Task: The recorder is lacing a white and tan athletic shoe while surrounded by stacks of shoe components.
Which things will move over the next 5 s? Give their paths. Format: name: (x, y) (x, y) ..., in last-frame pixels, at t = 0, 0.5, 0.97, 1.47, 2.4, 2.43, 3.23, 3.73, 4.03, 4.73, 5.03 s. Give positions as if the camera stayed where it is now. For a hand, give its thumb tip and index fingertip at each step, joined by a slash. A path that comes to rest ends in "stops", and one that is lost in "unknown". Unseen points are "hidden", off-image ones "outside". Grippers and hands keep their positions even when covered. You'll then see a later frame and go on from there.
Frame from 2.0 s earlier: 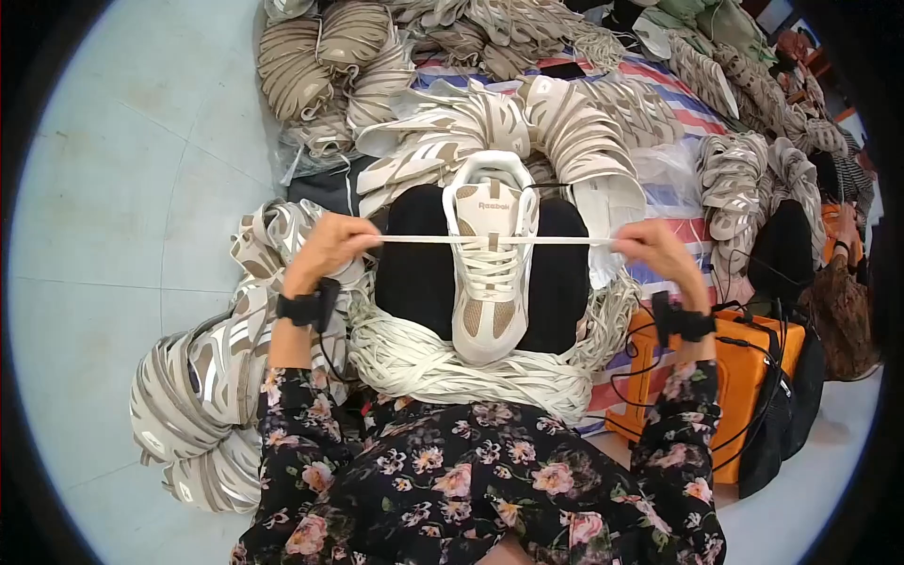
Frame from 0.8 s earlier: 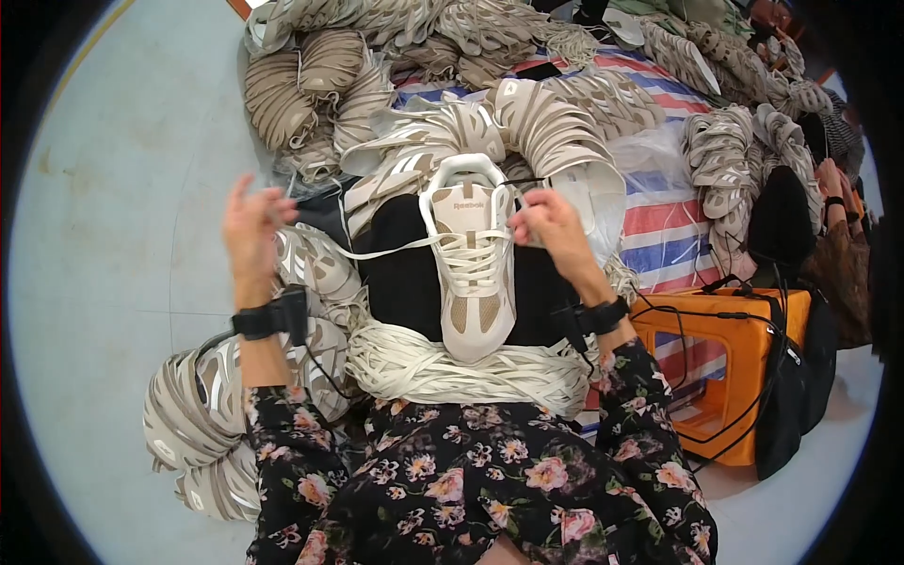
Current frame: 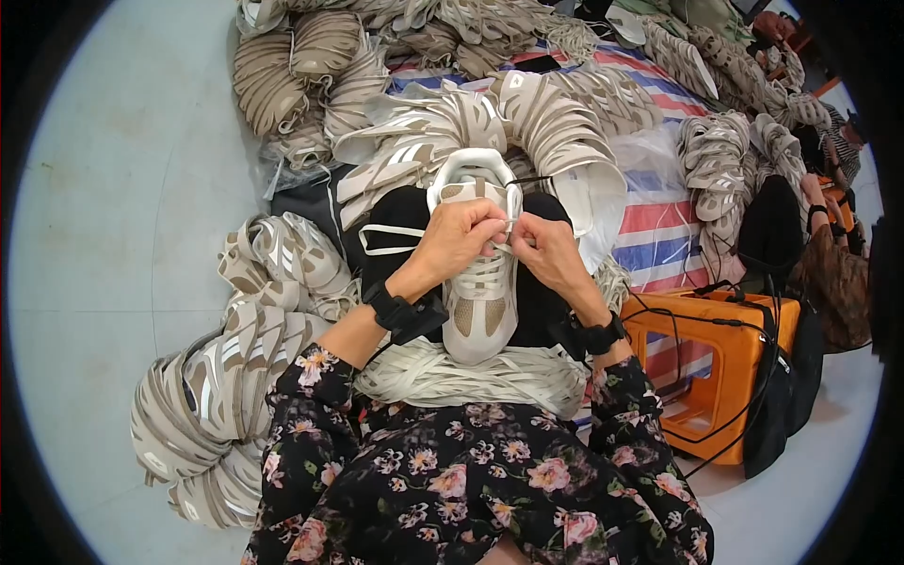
left hand: (498, 222)/(502, 227) (442, 239)/(448, 246) (447, 244)/(444, 249) (448, 238)/(449, 248) (465, 240)/(460, 237) (463, 240)/(458, 238) (441, 274)/(435, 265) (452, 260)/(441, 255) (436, 231)/(435, 216) (491, 230)/(489, 231) (486, 232)/(488, 233)
right hand: (516, 235)/(520, 243) (470, 226)/(465, 217) (476, 246)/(464, 230) (489, 241)/(474, 225) (489, 240)/(475, 224) (488, 240)/(475, 224) (572, 199)/(573, 168) (508, 229)/(497, 202) (537, 195)/(528, 173) (518, 246)/(509, 218) (516, 240)/(509, 215)

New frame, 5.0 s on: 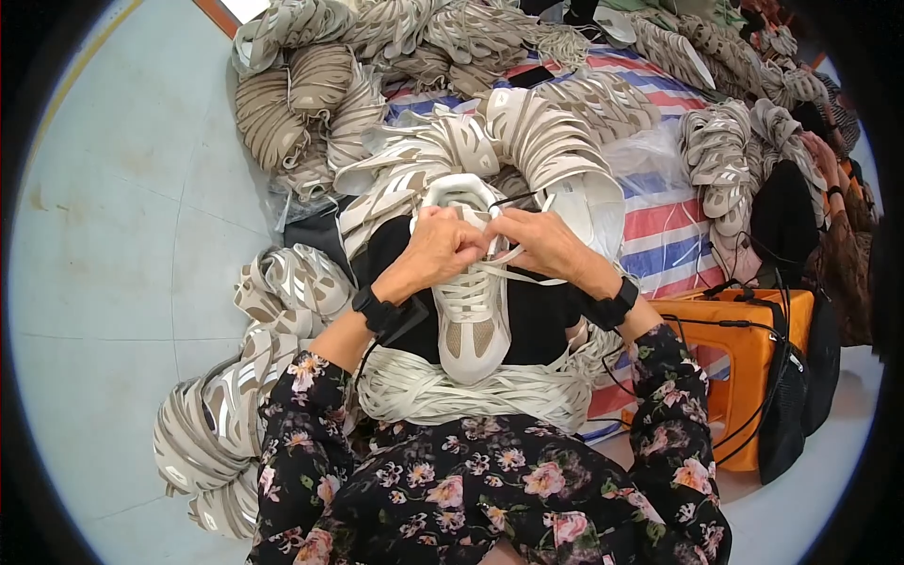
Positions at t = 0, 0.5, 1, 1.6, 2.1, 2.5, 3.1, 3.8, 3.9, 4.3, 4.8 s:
left hand: (478, 253)/(479, 253) (462, 244)/(460, 243) (346, 245)/(345, 231) (280, 210)/(271, 198) (409, 250)/(413, 237) (222, 273)/(224, 269) (247, 226)/(249, 211) (482, 227)/(489, 231) (471, 224)/(479, 226) (430, 256)/(437, 261) (440, 260)/(440, 265)
right hand: (507, 258)/(497, 234) (511, 248)/(499, 224) (553, 230)/(557, 210) (511, 259)/(501, 233) (517, 260)/(516, 251) (701, 210)/(700, 206) (608, 221)/(600, 209) (502, 246)/(505, 241) (501, 244)/(505, 239) (448, 236)/(441, 227) (461, 254)/(451, 245)

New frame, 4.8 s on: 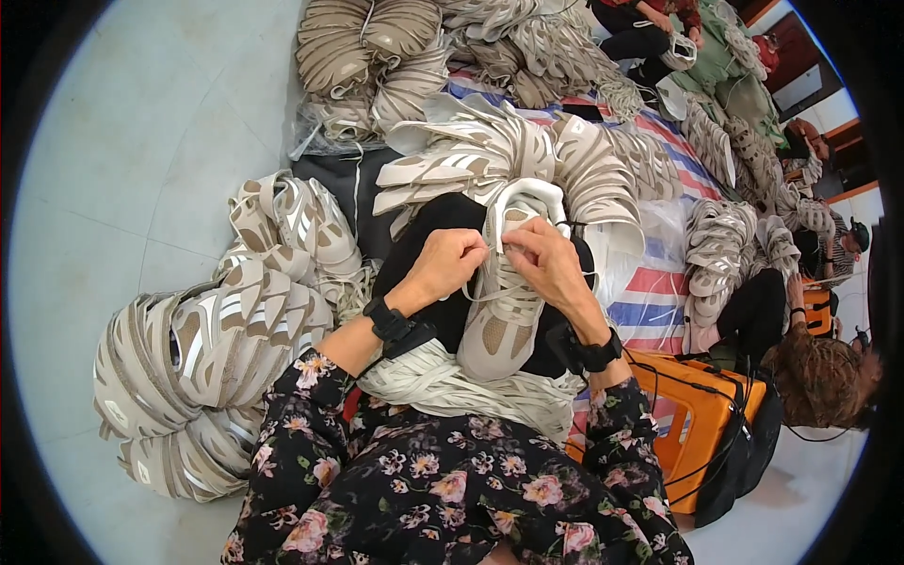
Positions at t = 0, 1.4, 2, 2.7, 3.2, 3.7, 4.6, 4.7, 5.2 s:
flat white shoelace: (508, 292) (520, 270) (504, 288) (498, 266) (524, 255) (521, 276) (518, 276) stops
left hand: (486, 252)/(481, 256) (526, 223)/(529, 215) (529, 259)/(529, 255) (317, 183)/(314, 182) (488, 211)/(491, 193) (372, 254)/(377, 248) (525, 220)/(527, 220) (531, 223)/(534, 226) (547, 238)/(549, 244)
right hand: (515, 254)/(507, 242) (559, 254)/(562, 237) (535, 270)/(543, 241) (552, 251)/(550, 234) (659, 278)/(655, 272) (674, 304)/(680, 290) (552, 261)/(548, 263) (552, 262)/(548, 263) (550, 250)/(555, 248)

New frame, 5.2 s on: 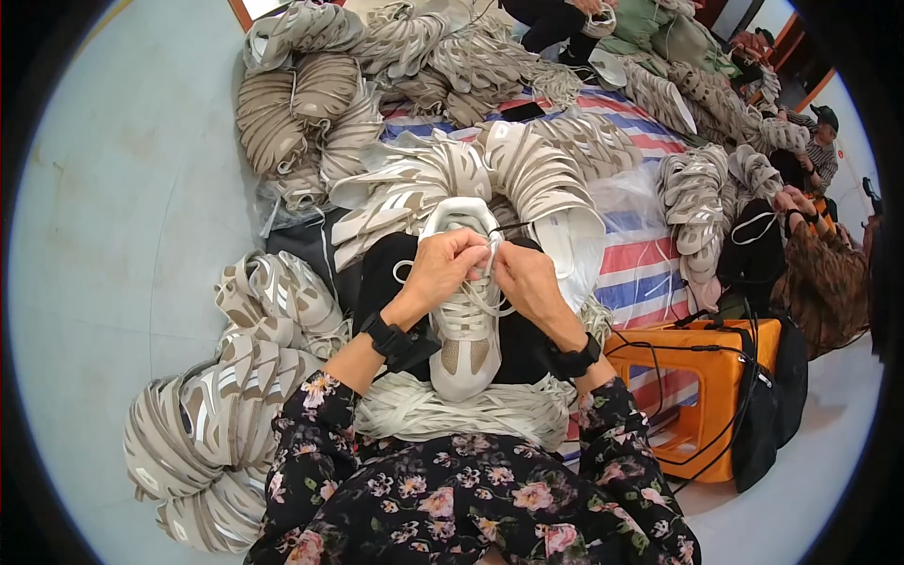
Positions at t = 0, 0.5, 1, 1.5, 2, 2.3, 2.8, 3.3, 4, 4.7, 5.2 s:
white and tan laced shoe upper: (463, 301) (461, 303) (460, 304) (461, 301) (462, 302) (465, 303) (458, 302) (459, 298) (466, 303) (531, 267) (593, 263)
flat white shoelace: (466, 299) (459, 300) (459, 308) (459, 293) (465, 298) (468, 298) (453, 284) (458, 286) (463, 288) (521, 250) hidden
left hand: (484, 251)/(489, 255) (423, 269)/(428, 278) (428, 262)/(422, 264) (411, 274)/(405, 274) (470, 261)/(474, 254) (481, 263)/(481, 258) (364, 251)/(357, 239) (420, 284)/(426, 273) (433, 317)/(432, 288) (387, 220)/(383, 188) (423, 239)/(421, 218)
right hand: (494, 261)/(499, 258) (454, 260)/(451, 250) (447, 271)/(438, 258) (501, 225)/(510, 225) (498, 270)/(500, 261) (498, 263)/(500, 261) (503, 299)/(488, 270) (491, 270)/(494, 265) (486, 311)/(490, 284) (550, 196)/(536, 187) (618, 262)/(614, 258)

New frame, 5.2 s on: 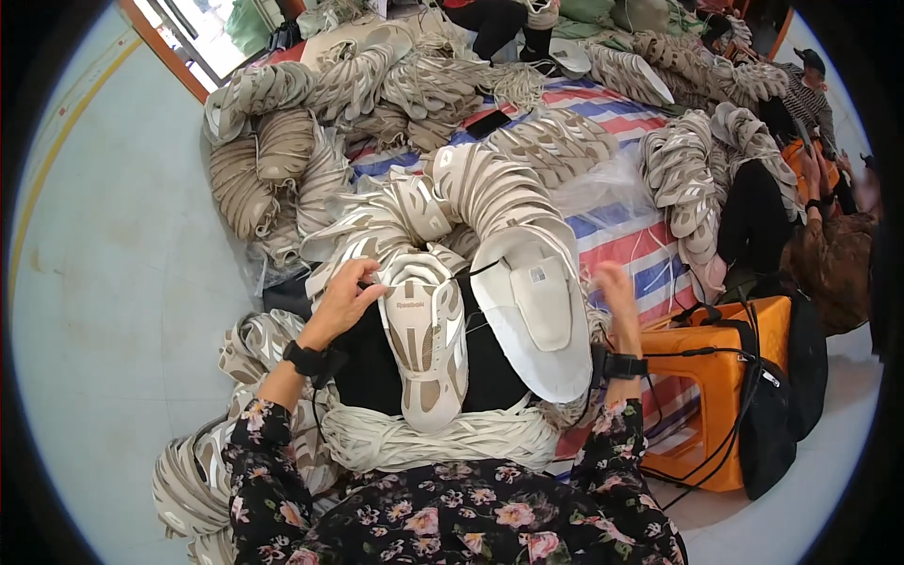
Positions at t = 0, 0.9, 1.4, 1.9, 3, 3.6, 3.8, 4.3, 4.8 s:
nested unlaced white and tan shoe uppers: (425, 339) (428, 337) (437, 319) (427, 311) (435, 324) (436, 321) (429, 320) (424, 335) (423, 322)
left hand: (381, 287)/(376, 267) (406, 291)/(399, 244) (412, 286)/(405, 236) (412, 301)/(396, 252) (420, 299)/(392, 268) (401, 257)/(404, 265) (389, 267)/(390, 271) (389, 305)/(393, 279) (385, 276)/(386, 265)
right hand: (596, 268)/(593, 263) (478, 366)/(475, 330) (435, 255)/(460, 236) (462, 373)/(469, 361) (456, 436)/(442, 407) (436, 266)/(447, 259) (421, 271)/(437, 252) (423, 323)/(451, 271) (472, 404)/(473, 391)

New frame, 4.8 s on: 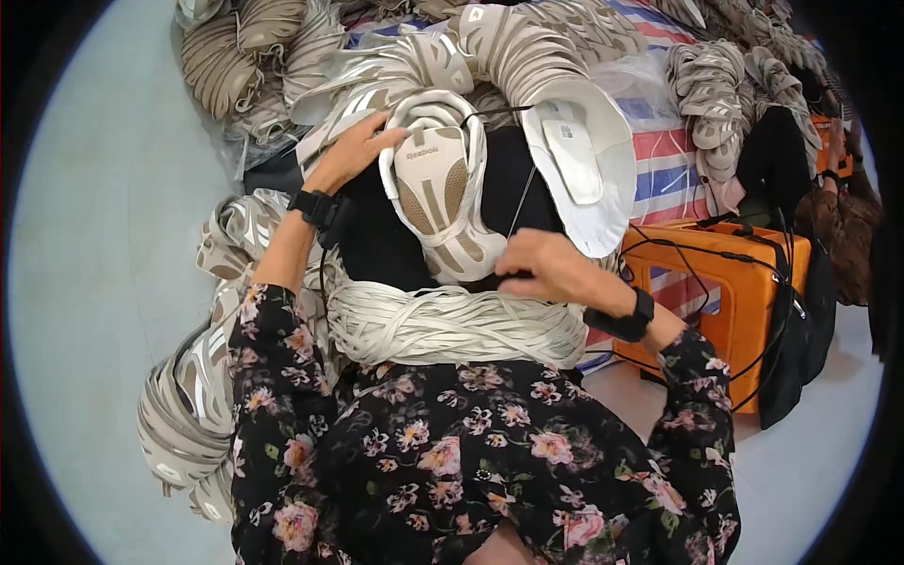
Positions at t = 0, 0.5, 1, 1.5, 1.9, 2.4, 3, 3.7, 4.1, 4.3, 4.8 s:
flat white shoelace: (500, 284) (488, 285) (531, 222) (546, 206) (539, 236) (545, 239) (510, 227) (519, 225) (527, 222) (526, 227) (517, 206)
left hand: (398, 131)/(398, 121) (430, 209)/(443, 207) (468, 273)/(475, 283) (478, 253)/(485, 275) (500, 241)/(500, 242) (424, 148)/(424, 98) (413, 156)/(419, 104) (422, 163)/(426, 119) (339, 81)/(339, 61) (347, 81)/(347, 57) (435, 141)/(437, 97)
right hand: (505, 281)/(505, 266) (507, 285)/(515, 282) (660, 144)/(664, 126) (613, 162)/(616, 163) (484, 246)/(475, 227) (525, 200)/(510, 198) (502, 221)/(502, 226) (513, 216)/(504, 216) (523, 217)/(519, 220) (526, 215)/(521, 220) (515, 202)/(508, 204)

